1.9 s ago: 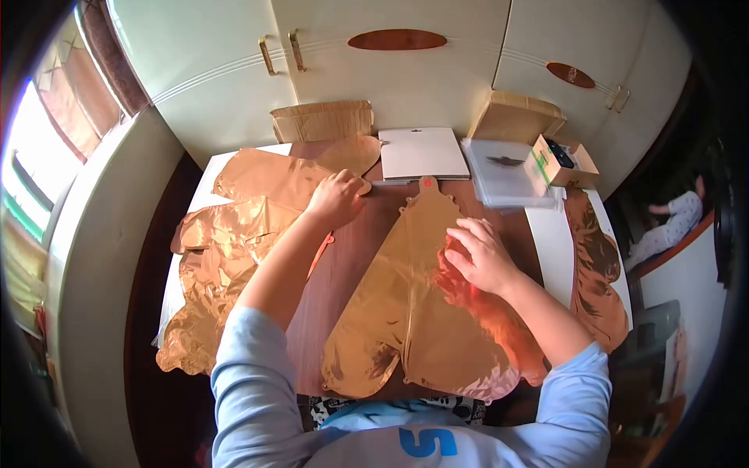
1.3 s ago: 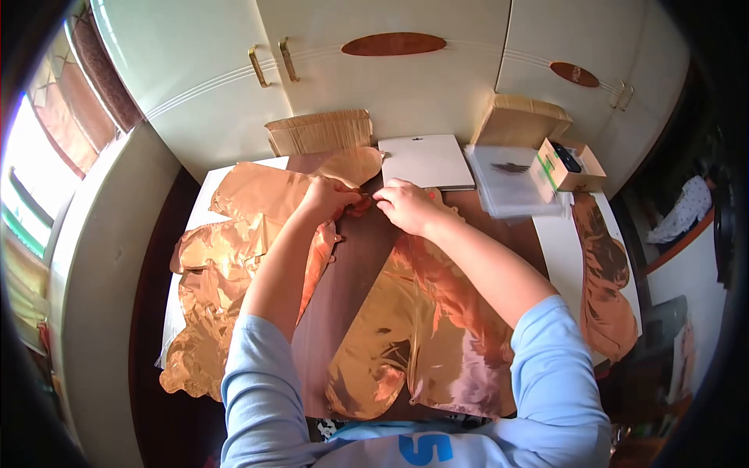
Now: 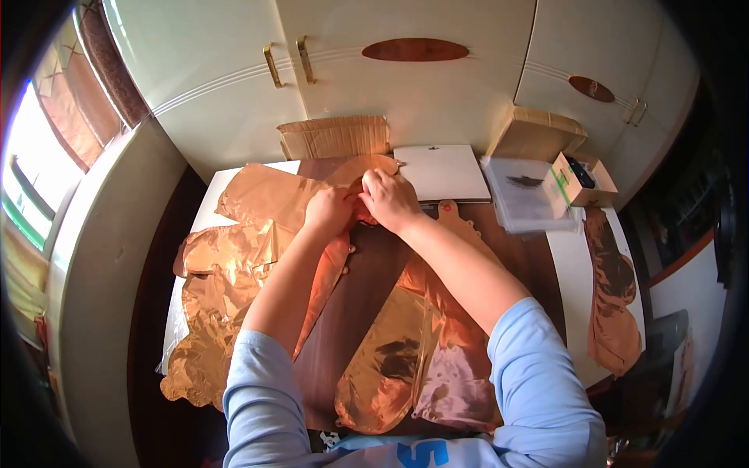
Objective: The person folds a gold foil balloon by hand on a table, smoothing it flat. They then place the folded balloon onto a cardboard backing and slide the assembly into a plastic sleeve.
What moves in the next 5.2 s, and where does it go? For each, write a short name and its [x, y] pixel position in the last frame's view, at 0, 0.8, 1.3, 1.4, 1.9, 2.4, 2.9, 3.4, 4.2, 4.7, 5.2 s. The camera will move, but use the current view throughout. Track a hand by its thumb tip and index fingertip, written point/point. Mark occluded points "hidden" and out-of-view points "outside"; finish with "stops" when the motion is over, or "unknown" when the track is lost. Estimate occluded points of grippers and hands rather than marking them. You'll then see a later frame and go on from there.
gold foil wing balloon: [284, 197] [177, 62] [409, 198] [444, 192] [507, 414] [492, 351] [489, 352] [484, 355] [489, 356] [474, 337] [477, 347]
left hand: [356, 198]/[346, 198] [162, 50]/[165, 59] [370, 156]/[361, 129] [372, 301]/[380, 281] [437, 392]/[443, 344] [426, 388]/[434, 346] [421, 387]/[425, 339] [417, 378]/[420, 333] [455, 356]/[457, 312] unknown
right hand: [361, 194]/[368, 188] [353, 200]/[365, 169] [414, 142]/[407, 137] [454, 130]/[455, 124] [617, 306]/[622, 304] [508, 414]/[511, 404] [502, 420]/[505, 414] [492, 426]/[495, 421] [520, 401]/[527, 381] [506, 298]/[518, 288] [513, 287]/[505, 269]

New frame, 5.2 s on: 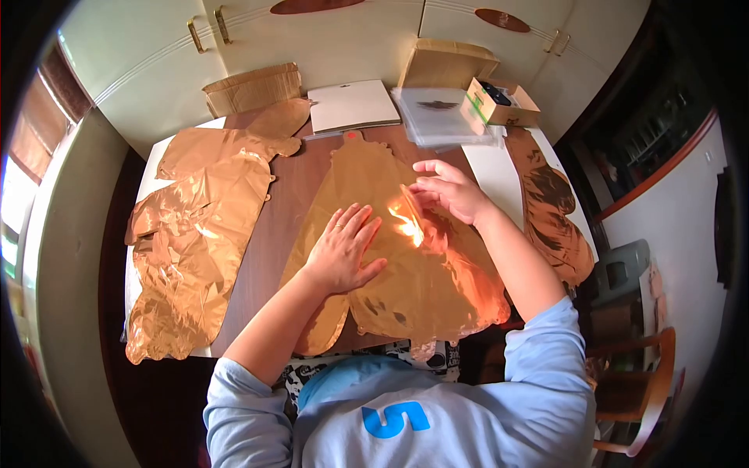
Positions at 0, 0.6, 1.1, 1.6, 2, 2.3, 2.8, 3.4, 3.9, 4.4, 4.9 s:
gold foil wing balloon: [398, 248] [396, 250] [399, 250] [408, 253] [409, 255] [410, 253] [401, 254] [409, 259] [408, 262] [399, 263] [401, 261]
left hand: [382, 263]/[376, 219] [382, 261]/[373, 218] [382, 249]/[375, 206] [404, 244]/[413, 219] [405, 232]/[413, 207] [404, 219]/[410, 199] [383, 250]/[389, 219] [385, 260]/[389, 218] [385, 261]/[388, 220] unknown
right hand: [420, 181]/[414, 172] [410, 228]/[404, 197] [407, 233]/[400, 198] [407, 234]/[403, 197] [407, 234]/[405, 188] [408, 232]/[412, 179] [407, 231]/[406, 182] [471, 337]/[467, 342] [467, 319]/[460, 322] [432, 339]/[437, 328] [452, 315]/[465, 307]

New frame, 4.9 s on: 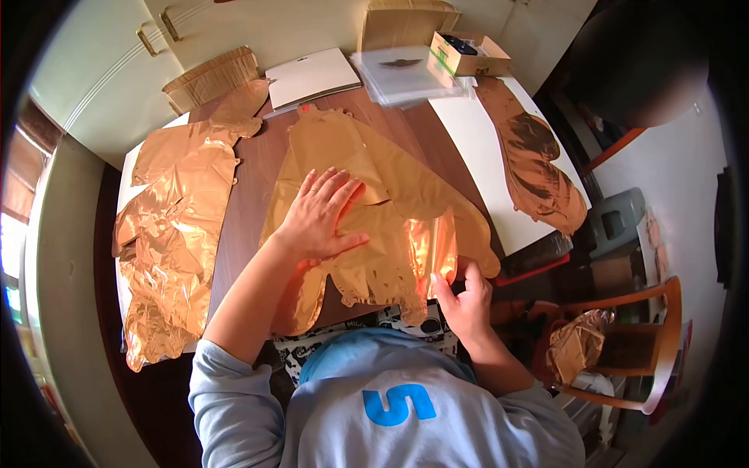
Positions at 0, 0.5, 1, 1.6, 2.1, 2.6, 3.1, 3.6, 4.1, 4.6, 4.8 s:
left hand: [366, 238]/[355, 183] [367, 225]/[373, 204] [383, 250]/[395, 220] [383, 251]/[388, 212] [368, 253]/[395, 213] [354, 259]/[396, 211] [347, 265]/[396, 211] [359, 255]/[394, 211] [349, 259]/[395, 213] [361, 239]/[401, 215] [358, 240]/[402, 215]
right hand: [435, 276]/[447, 265] [438, 277]/[447, 267] [438, 278]/[445, 273] [435, 290]/[440, 276] [422, 289]/[429, 281] [405, 298]/[407, 291] [436, 265]/[426, 256] [413, 253]/[406, 226] [408, 258]/[401, 224] stops

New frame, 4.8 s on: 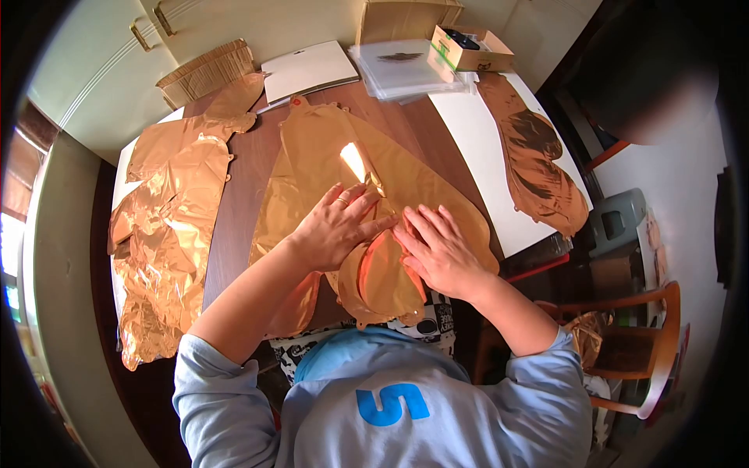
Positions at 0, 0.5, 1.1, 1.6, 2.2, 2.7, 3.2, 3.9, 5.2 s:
left hand: [353, 240]/[399, 215] [346, 248]/[398, 218] [351, 248]/[399, 220] [348, 249]/[398, 220] [358, 241]/[396, 214] [342, 234]/[338, 196] [340, 231]/[336, 188] [322, 228]/[311, 187] unknown
right hand: [405, 262]/[398, 227] [417, 312]/[413, 269] [427, 304]/[421, 290] [427, 312]/[419, 294] [396, 247]/[384, 192] [396, 251]/[379, 192] [392, 239]/[376, 194] [384, 235]/[373, 191] [385, 231]/[371, 188]

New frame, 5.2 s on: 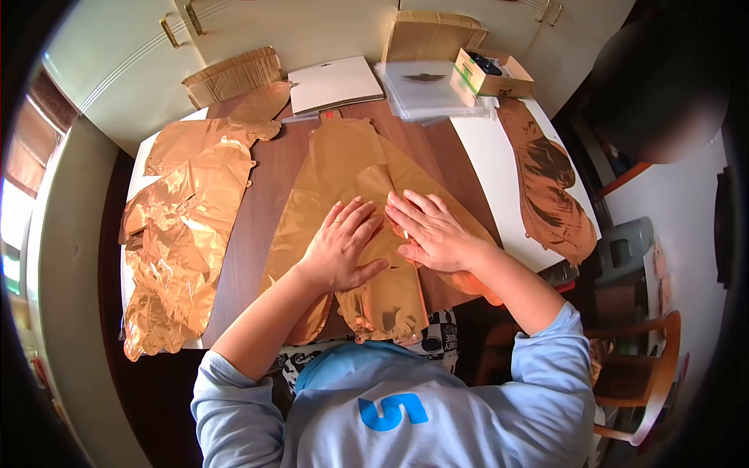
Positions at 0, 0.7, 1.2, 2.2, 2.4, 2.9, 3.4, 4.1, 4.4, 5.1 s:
large gold foil balloon: [365, 225] [365, 226] [341, 228] [343, 226] [344, 225] [343, 227] [342, 227] [343, 229] [344, 227] [347, 224]
right hand: [400, 249]/[390, 207] [485, 257]/[502, 248] [383, 302]/[386, 292] unknown

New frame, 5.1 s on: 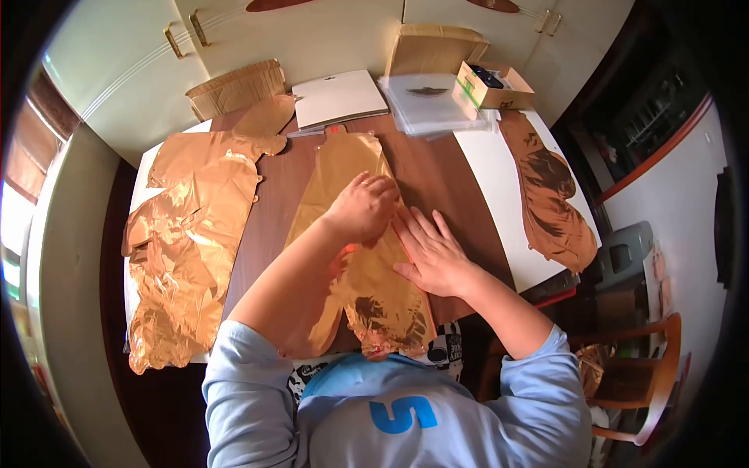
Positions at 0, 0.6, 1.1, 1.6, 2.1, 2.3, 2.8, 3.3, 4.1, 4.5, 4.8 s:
large gold foil balloon: [355, 240] [354, 238] [353, 239] [353, 241] [354, 241] [354, 242] [354, 238] [355, 237] [352, 247] [348, 267] [370, 257]
gold foil wing balloon: [365, 243] [364, 242] [365, 243] [366, 245] [366, 245] [365, 244] [366, 241] [365, 240] [368, 247] [373, 255] [376, 261]
left hand: [392, 212]/[396, 194] [383, 179]/[384, 153] [347, 230]/[337, 194] [334, 238]/[326, 202] [339, 228]/[332, 192] [389, 222]/[397, 197] [391, 198]/[396, 179] [404, 199]/[393, 170] [290, 323]/[282, 322] [320, 357]/[327, 357] [377, 352]/[382, 342]

